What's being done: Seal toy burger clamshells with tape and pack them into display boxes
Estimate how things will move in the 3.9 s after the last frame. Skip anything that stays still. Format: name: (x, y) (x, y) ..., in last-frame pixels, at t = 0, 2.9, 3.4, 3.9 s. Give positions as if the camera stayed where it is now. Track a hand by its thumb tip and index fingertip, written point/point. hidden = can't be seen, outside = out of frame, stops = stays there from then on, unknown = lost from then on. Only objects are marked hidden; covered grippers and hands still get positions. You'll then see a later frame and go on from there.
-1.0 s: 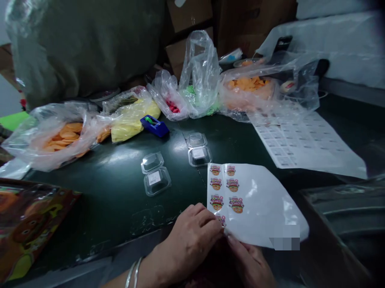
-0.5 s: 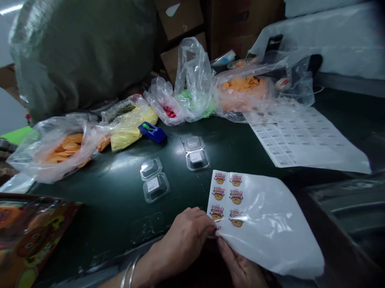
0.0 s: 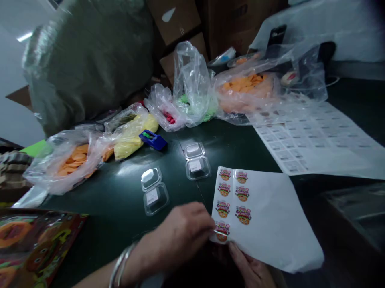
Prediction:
burger logo sticker: (221, 231) hidden hidden (194, 150)
burger logo sticker: (243, 214) (243, 214) (243, 214) (231, 214)
left hand: (211, 224)/(215, 231) (193, 148)/(192, 152) (183, 140)/(186, 140) (225, 229)/(234, 224)

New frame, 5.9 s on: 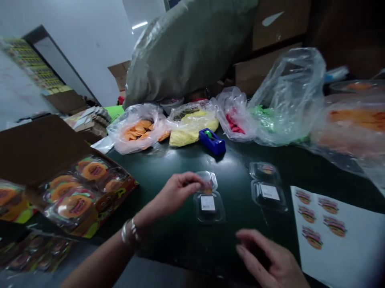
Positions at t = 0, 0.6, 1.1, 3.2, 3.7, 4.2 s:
burger logo sticker: (206, 188) (205, 177) (206, 179) hidden hidden hidden
left hand: (204, 190)/(210, 194) (194, 172)/(203, 175) (201, 175)/(204, 177) (145, 128)/(142, 127) unknown

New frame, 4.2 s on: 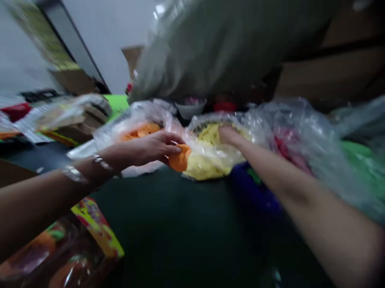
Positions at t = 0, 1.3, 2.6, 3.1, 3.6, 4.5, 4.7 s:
red toy tomato slice: hidden hidden hidden (268, 153) (261, 176) outside outside
green toy lettuce leaf: hidden hidden hidden hidden hidden (355, 257) outside
left hand: (182, 153)/(188, 152) outside (373, 164)/(355, 157) (314, 147)/(308, 148) (320, 187)/(323, 178) outside outside

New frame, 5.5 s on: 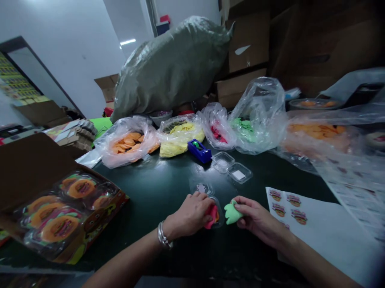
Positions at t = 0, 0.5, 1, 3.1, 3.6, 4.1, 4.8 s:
clear plastic clamshell: (208, 203) (208, 203) (201, 198) (200, 194) (200, 194) (206, 205) (197, 204)
red toy tomato slice: (211, 215) (211, 210) (205, 207) (203, 204) (203, 204) hidden hidden
green toy lettuce leaf: (233, 212) (235, 212) (233, 212) (200, 208) stops
left hand: (212, 215)/(215, 210) (211, 208)/(213, 202) (203, 202)/(208, 200) unknown

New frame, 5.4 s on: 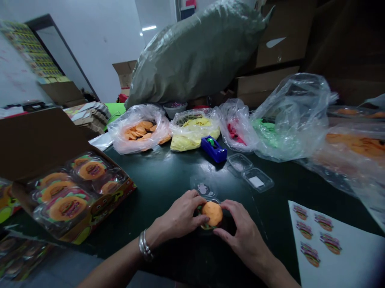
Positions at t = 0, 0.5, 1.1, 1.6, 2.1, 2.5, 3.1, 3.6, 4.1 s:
clear plastic clamshell: (208, 204) (207, 207) (213, 209) (212, 213) (214, 213) (213, 213) (210, 215) (213, 224) (218, 221)
left hand: (208, 220)/(209, 208) (199, 195)/(201, 184) (203, 200)/(214, 185) (211, 226)/(216, 206) (211, 223)/(215, 201) (210, 230)/(208, 198) (211, 238)/(208, 205) (208, 208)/(209, 208) (206, 208)/(205, 210)
right hand: (219, 226)/(219, 207) (219, 226)/(217, 203) (218, 229)/(226, 194) (219, 229)/(214, 199) (223, 230)/(213, 203) (221, 232)/(208, 199) (215, 229)/(207, 203) (219, 231)/(211, 210) (231, 218)/(230, 205)

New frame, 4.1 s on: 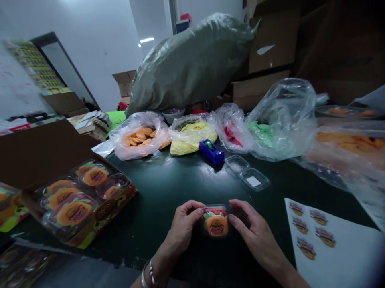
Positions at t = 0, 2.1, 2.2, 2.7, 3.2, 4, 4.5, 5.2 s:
clear plastic clamshell: (215, 221) (214, 246) (214, 246) (212, 242) (215, 243) (224, 265) (229, 265) outside
left hand: (205, 210)/(204, 211) (201, 165)/(216, 163) (204, 198)/(205, 190) (214, 236)/(210, 223) (221, 270)/(216, 228) (214, 237)/(213, 238) (211, 243)/(212, 246) outside

